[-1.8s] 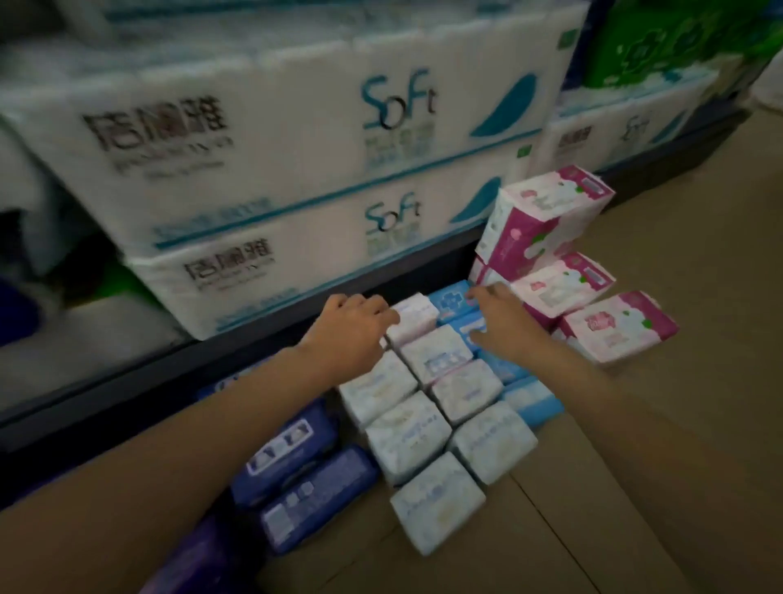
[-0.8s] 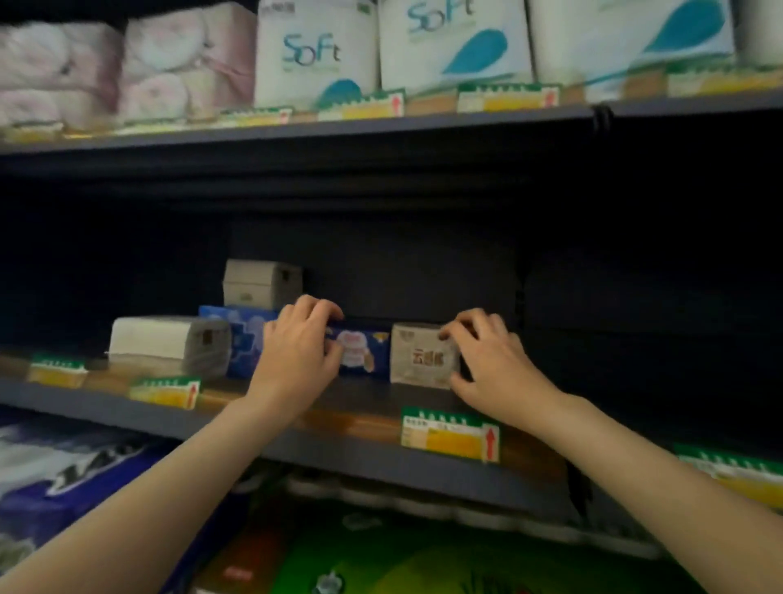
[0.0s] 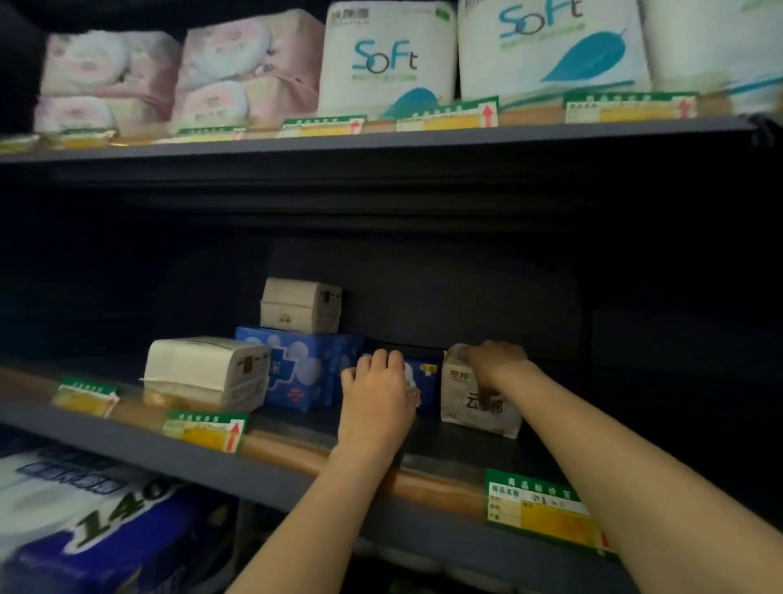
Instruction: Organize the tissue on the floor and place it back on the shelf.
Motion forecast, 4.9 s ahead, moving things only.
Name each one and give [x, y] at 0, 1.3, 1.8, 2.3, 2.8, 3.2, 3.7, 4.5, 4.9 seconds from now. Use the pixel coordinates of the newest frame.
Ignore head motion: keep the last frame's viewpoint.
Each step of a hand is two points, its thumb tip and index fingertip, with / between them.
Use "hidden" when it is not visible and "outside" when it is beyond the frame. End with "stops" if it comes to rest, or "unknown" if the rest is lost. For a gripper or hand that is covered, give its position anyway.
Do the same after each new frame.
cream tissue pack: [480, 394] [351, 400] [358, 400] outside outside outside outside outside outside
cream tissue pack: [206, 374] [188, 375] [205, 279] outside hidden hidden outside outside outside
left hand: [411, 376]/[403, 349] [270, 343]/[242, 299] [253, 306]/[207, 271] outside outside unknown
right hand: [480, 398]/[464, 352] [330, 392]/[332, 355] [337, 391]/[354, 349] outside outside outside outside unknown

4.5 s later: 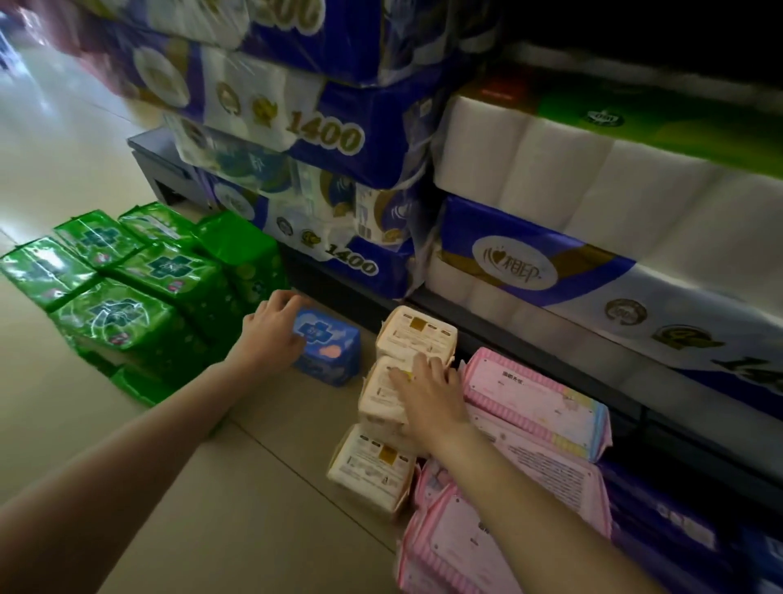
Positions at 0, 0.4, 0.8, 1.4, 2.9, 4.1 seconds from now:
blue tissue pack with cross logo: outside outside outside outside outside [291, 370]
navy blue tissue pack: outside outside outside outside hidden [400, 353]
left hand: [300, 332]/[306, 294] [365, 236]/[376, 201] outside outside outside [299, 379]/[324, 337]
right hand: [389, 421]/[387, 363] [461, 190]/[455, 169] outside outside unknown

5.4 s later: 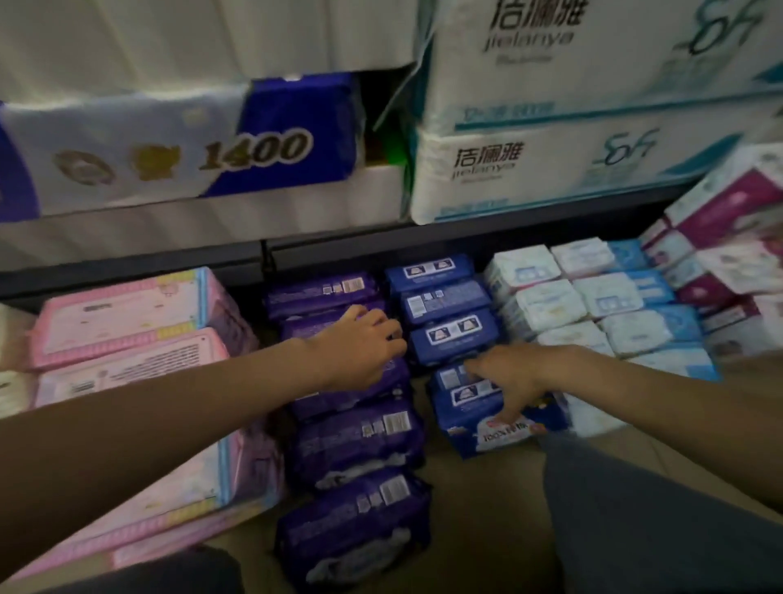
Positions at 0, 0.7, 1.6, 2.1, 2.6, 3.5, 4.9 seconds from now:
navy blue tissue pack: [492, 410] [462, 432] hidden hidden hidden hidden hidden
left hand: [386, 357]/[407, 337] [273, 257]/[288, 244] unknown
right hand: [496, 426]/[466, 380] [386, 270]/[380, 247] unknown

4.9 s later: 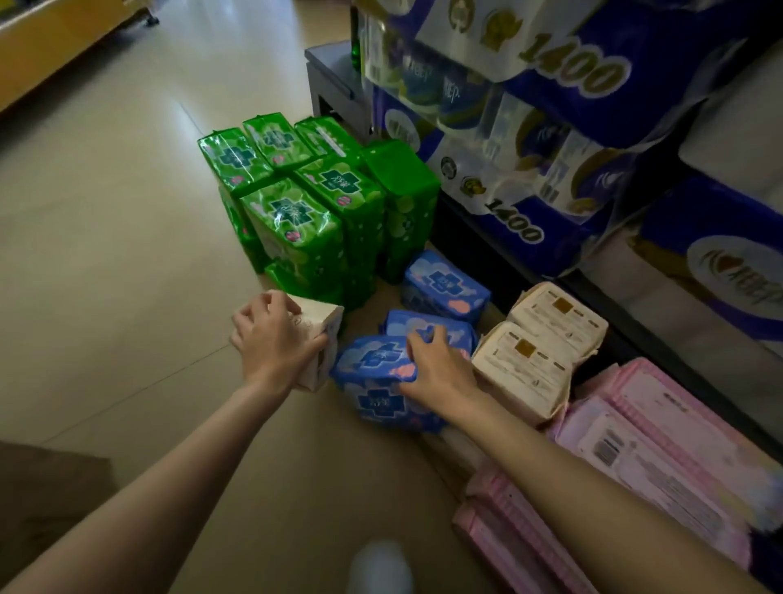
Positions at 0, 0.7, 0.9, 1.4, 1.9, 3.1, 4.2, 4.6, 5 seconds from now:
cream tissue pack: [303, 339] [384, 364] [465, 401] [492, 420] hidden hidden hidden hidden hidden
blue tissue pack with cross logo: [385, 382] [386, 319] [386, 319] [386, 319] hidden hidden hidden hidden hidden
left hand: [323, 331]/[292, 309] [397, 370]/[368, 337] [484, 414]/[434, 377] [502, 414]/[476, 384] outside unknown
right hand: [392, 383]/[407, 344] [465, 324]/[460, 300] [518, 388]/[511, 344] [593, 374]/[558, 360] unknown

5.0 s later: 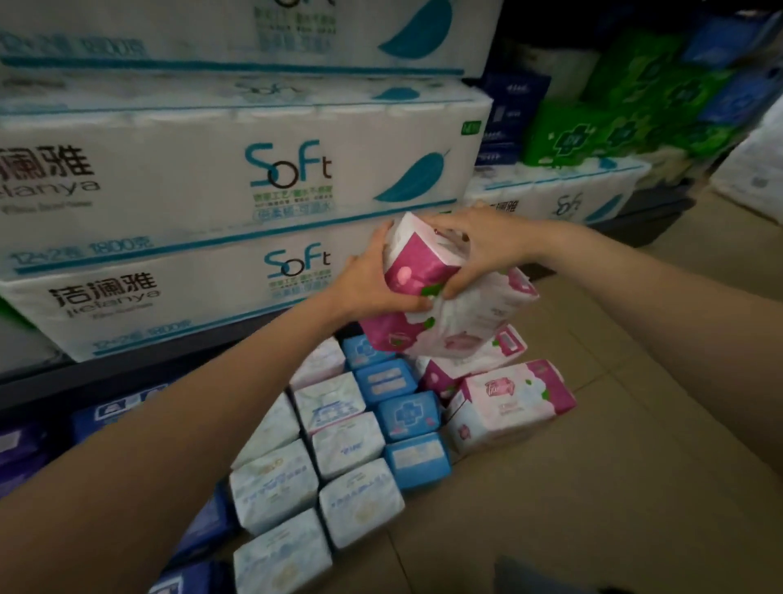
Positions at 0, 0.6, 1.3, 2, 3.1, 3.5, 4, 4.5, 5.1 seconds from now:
pink and white tissue pack: [443, 291] [526, 107] outside outside outside outside outside outside outside
left hand: [436, 309]/[398, 224] outside outside outside outside outside outside outside [487, 175]/[465, 171]
right hand: [436, 297]/[402, 220] [602, 4]/outside outside outside outside outside outside outside [511, 162]/[497, 135]

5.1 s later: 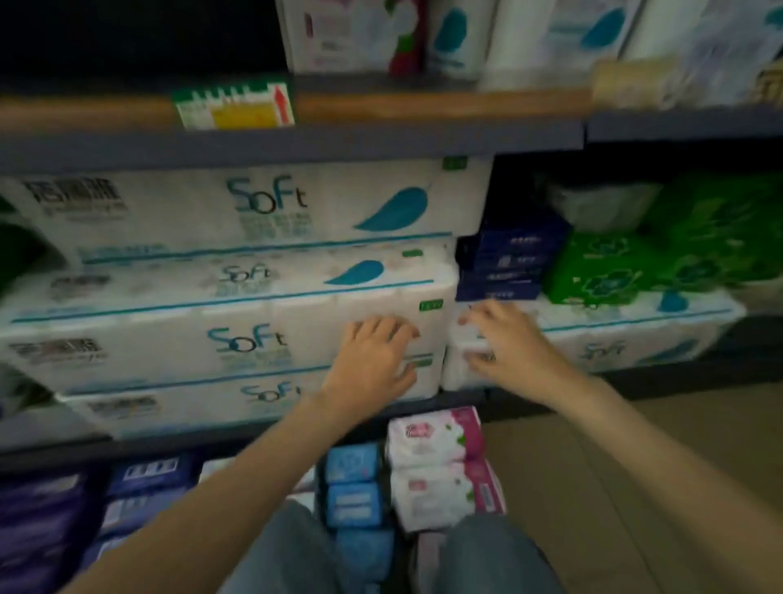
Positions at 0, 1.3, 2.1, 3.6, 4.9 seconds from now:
pink and white tissue pack: [428, 561] [493, 548] [500, 436] outside hidden
left hand: [414, 371]/[410, 351] [418, 519]/[421, 466] [440, 426]/[428, 356] [289, 43]/[328, 4] [355, 479]/[365, 449]
right hand: [461, 348]/[457, 312] [484, 564]/[456, 478] [475, 398]/[447, 332] [417, 34]/outside [439, 463]/[422, 413]

